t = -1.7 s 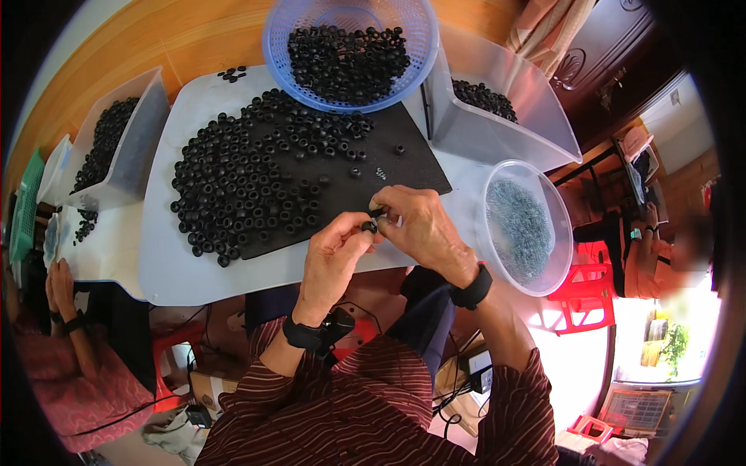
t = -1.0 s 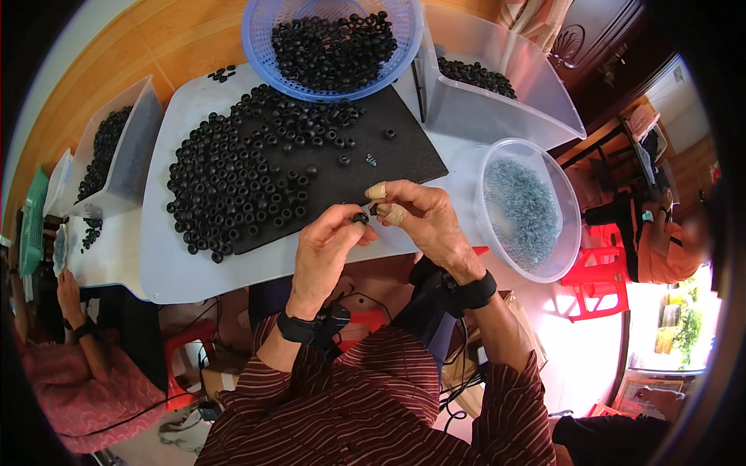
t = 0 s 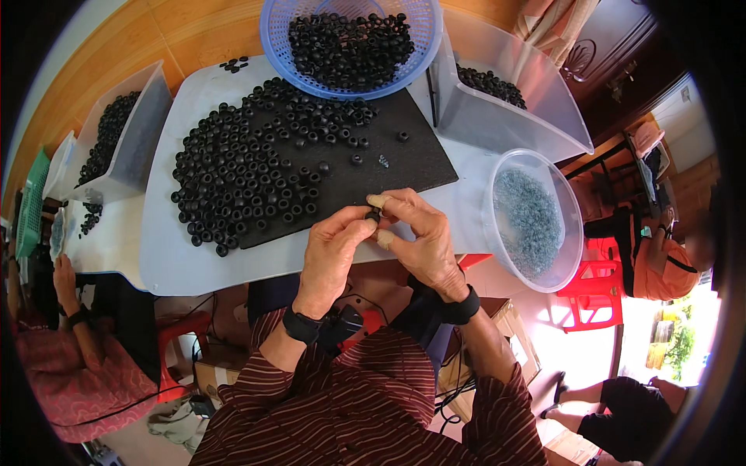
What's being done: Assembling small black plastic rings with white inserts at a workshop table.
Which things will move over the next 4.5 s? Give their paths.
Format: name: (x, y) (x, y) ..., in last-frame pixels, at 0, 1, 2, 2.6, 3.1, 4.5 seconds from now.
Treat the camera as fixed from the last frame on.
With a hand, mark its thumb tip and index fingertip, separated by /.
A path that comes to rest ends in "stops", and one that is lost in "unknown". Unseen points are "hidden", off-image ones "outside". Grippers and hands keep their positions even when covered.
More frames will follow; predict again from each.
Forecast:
right hand: (381, 236)/(372, 201) (381, 222)/(381, 197) (388, 215)/(386, 195) (388, 213)/(382, 198) (382, 226)/(387, 197) (387, 229)/(387, 198)

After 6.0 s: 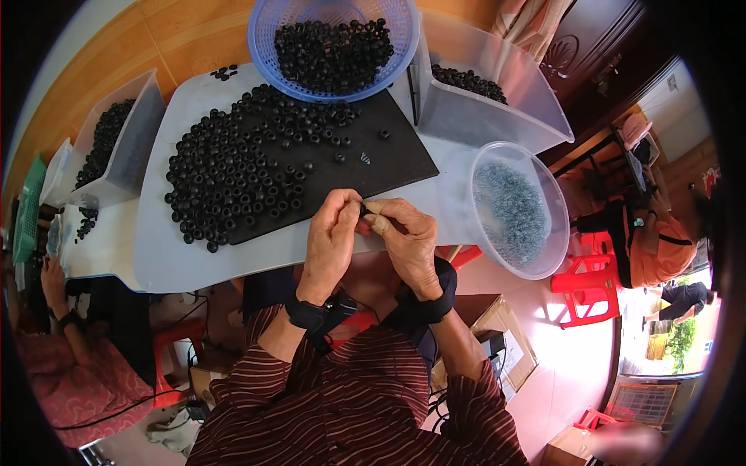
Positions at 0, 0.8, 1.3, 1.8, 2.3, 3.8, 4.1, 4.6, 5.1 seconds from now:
black plastic ring: (362, 210) (365, 208) (368, 209) (368, 206) (372, 208) (381, 203) (385, 214) stops
left hand: (355, 203)/(361, 202) (362, 212)/(370, 205) (366, 213)/(372, 212) (362, 211)/(373, 204) (365, 213)/(373, 211) (369, 198)/(374, 190) (376, 204)/(383, 198) (384, 207)/(382, 201) (382, 207)/(372, 181)
right hand: (371, 220)/(369, 205) (382, 209)/(378, 196) (377, 210)/(374, 198) (371, 224)/(373, 193) (373, 217)/(378, 195) (391, 215)/(391, 196) (393, 219)/(392, 207) (389, 225)/(396, 218) (380, 235)/(372, 205)

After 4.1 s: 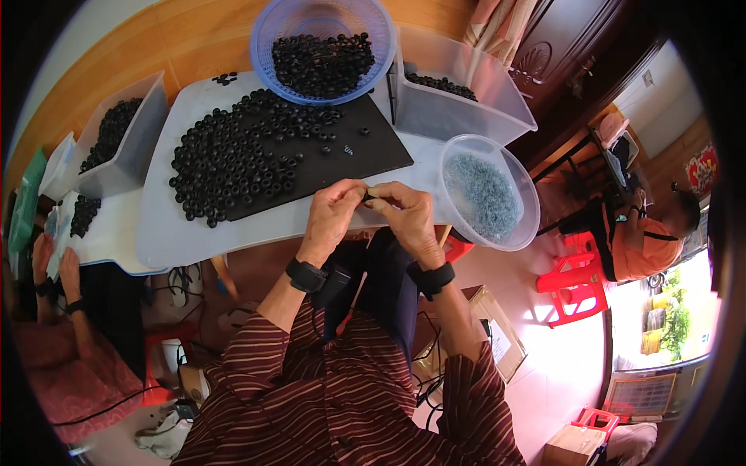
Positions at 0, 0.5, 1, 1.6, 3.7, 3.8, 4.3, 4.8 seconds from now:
black plastic ring: (367, 198) (371, 200) (367, 200) (371, 196) (388, 207) (388, 208) (386, 206) (379, 205)
left hand: (359, 188)/(366, 184) (366, 189)/(365, 186) (364, 190)/(356, 170) (356, 189)/(367, 200) (387, 216)/(395, 199) (385, 217)/(396, 198) (383, 215)/(392, 199) (358, 190)/(364, 208)
right hand: (375, 202)/(374, 192) (372, 208)/(377, 202) (364, 215)/(356, 188) (367, 210)/(367, 189) (402, 207)/(377, 209) (403, 206)/(377, 209) (400, 205)/(374, 206) (381, 220)/(375, 202)

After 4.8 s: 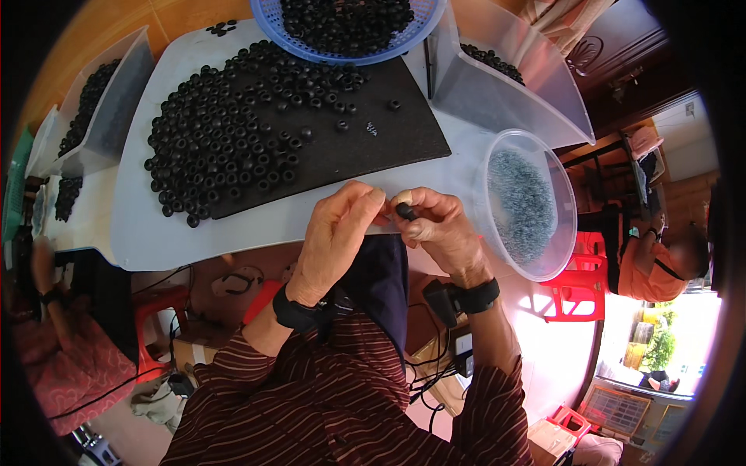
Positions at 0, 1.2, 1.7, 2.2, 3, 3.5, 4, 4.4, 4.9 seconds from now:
black plastic ring: (404, 211) (394, 204) (394, 206) (394, 205) (403, 187) (407, 182) (404, 187) (386, 179) (390, 173)
left hand: (380, 193)/(384, 211) (383, 192)/(399, 206) (384, 197)/(398, 213) (384, 194)/(395, 214) (442, 214)/(403, 164) (435, 204)/(413, 176) (391, 197)/(401, 194) (379, 188)/(389, 183) (374, 188)/(378, 175)
right hand: (405, 231)/(399, 206) (388, 225)/(392, 192) (386, 230)/(388, 197) (386, 219)/(391, 200) (397, 197)/(402, 191) (396, 191)/(404, 190) (394, 197)/(412, 179) (395, 191)/(396, 173) (400, 176)/(395, 161)

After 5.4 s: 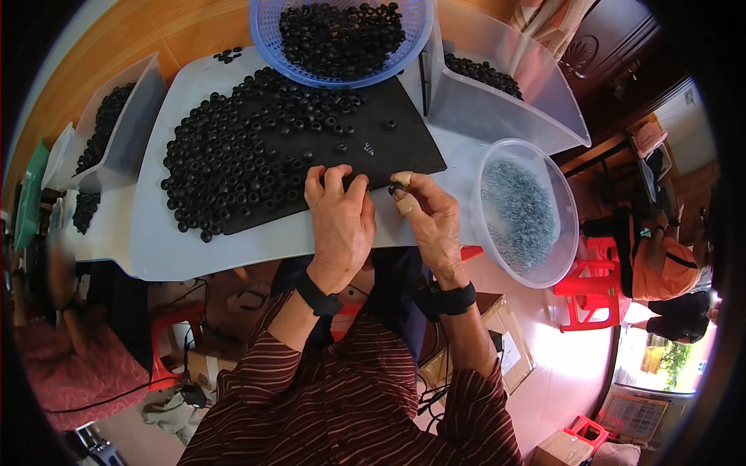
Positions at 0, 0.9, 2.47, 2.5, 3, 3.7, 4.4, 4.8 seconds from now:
black plastic ring: (395, 188) (388, 188) (351, 212) (352, 210) (373, 211) stops
left hand: (359, 197)/(363, 179) (378, 199)/(380, 183) (347, 218)/(352, 205) (348, 218)/(354, 205) (370, 220)/(376, 209) (372, 220)/(378, 211) (371, 219)/(381, 211) (373, 218)/(385, 212)
right hand: (399, 197)/(394, 179) (392, 205)/(395, 179) (393, 201)/(388, 189) (394, 200)/(390, 188) (401, 204)/(388, 193) (396, 204)/(388, 195) (390, 206)/(382, 199) (391, 208)/(384, 202)

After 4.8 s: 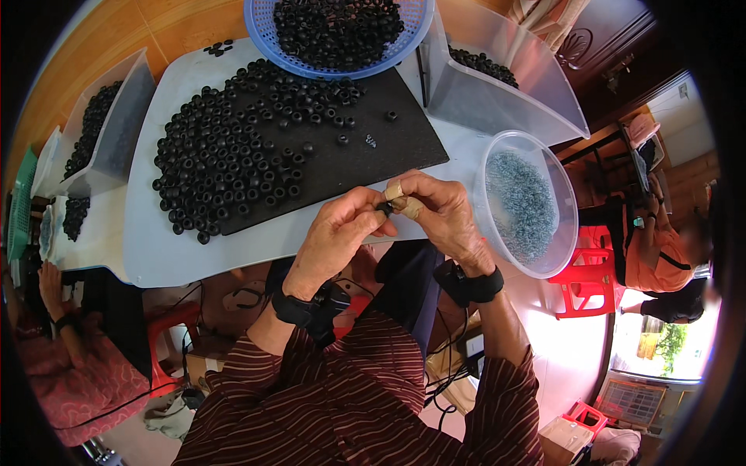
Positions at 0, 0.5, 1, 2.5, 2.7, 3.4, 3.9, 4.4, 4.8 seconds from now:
black plastic ring: (384, 207) (384, 206) (385, 208) (387, 204) (387, 204) (395, 203) (398, 200) (385, 201) (389, 199)
left hand: (379, 212)/(391, 205) (378, 211)/(391, 203) (376, 211)/(388, 205) (380, 203)/(390, 203) (378, 202)/(389, 200) (388, 200)/(389, 212) (386, 197)/(392, 218) (374, 191)/(392, 191) (379, 191)/(398, 191)
right hand: (397, 202)/(389, 196) (397, 207)/(387, 191) (385, 224)/(387, 189) (383, 221)/(386, 190) (385, 219)/(388, 188) (394, 215)/(399, 189) (396, 212)/(401, 188) (384, 215)/(384, 189) (386, 216)/(387, 185)

